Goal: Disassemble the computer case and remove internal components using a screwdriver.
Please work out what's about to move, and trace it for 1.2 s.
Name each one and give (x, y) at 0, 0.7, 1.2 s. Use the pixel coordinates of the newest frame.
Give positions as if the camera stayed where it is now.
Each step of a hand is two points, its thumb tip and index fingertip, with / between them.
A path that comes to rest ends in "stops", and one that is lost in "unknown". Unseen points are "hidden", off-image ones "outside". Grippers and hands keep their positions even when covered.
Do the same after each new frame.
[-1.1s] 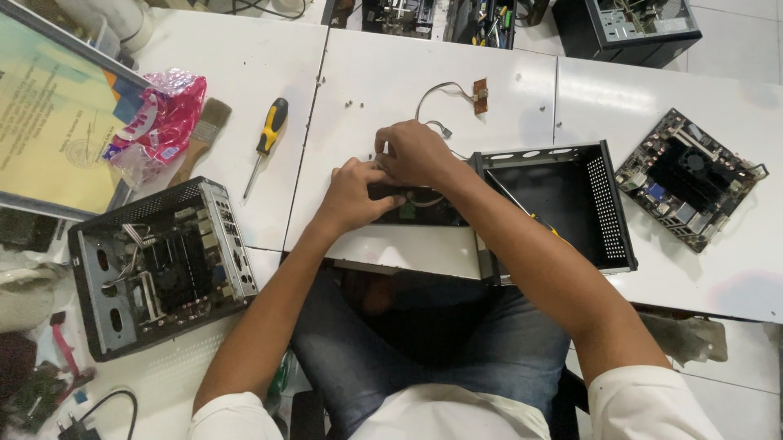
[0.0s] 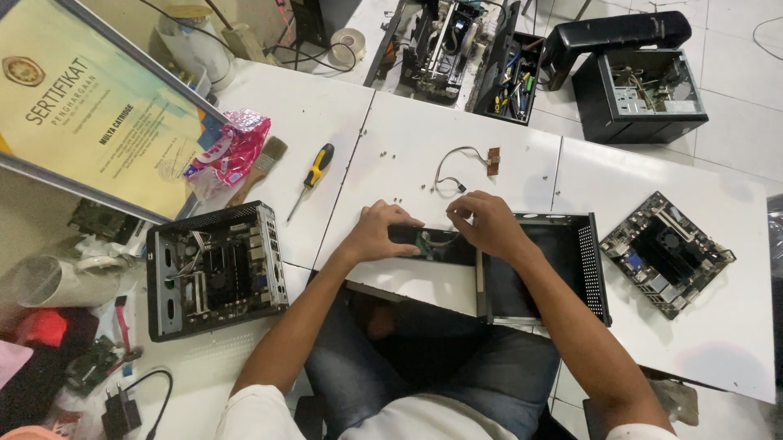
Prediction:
left hand: (419, 252)/(420, 225) (420, 247)/(420, 224) (417, 233)/(419, 224)
right hand: (455, 218)/(449, 212) (452, 220)/(447, 215) (434, 221)/(434, 218)

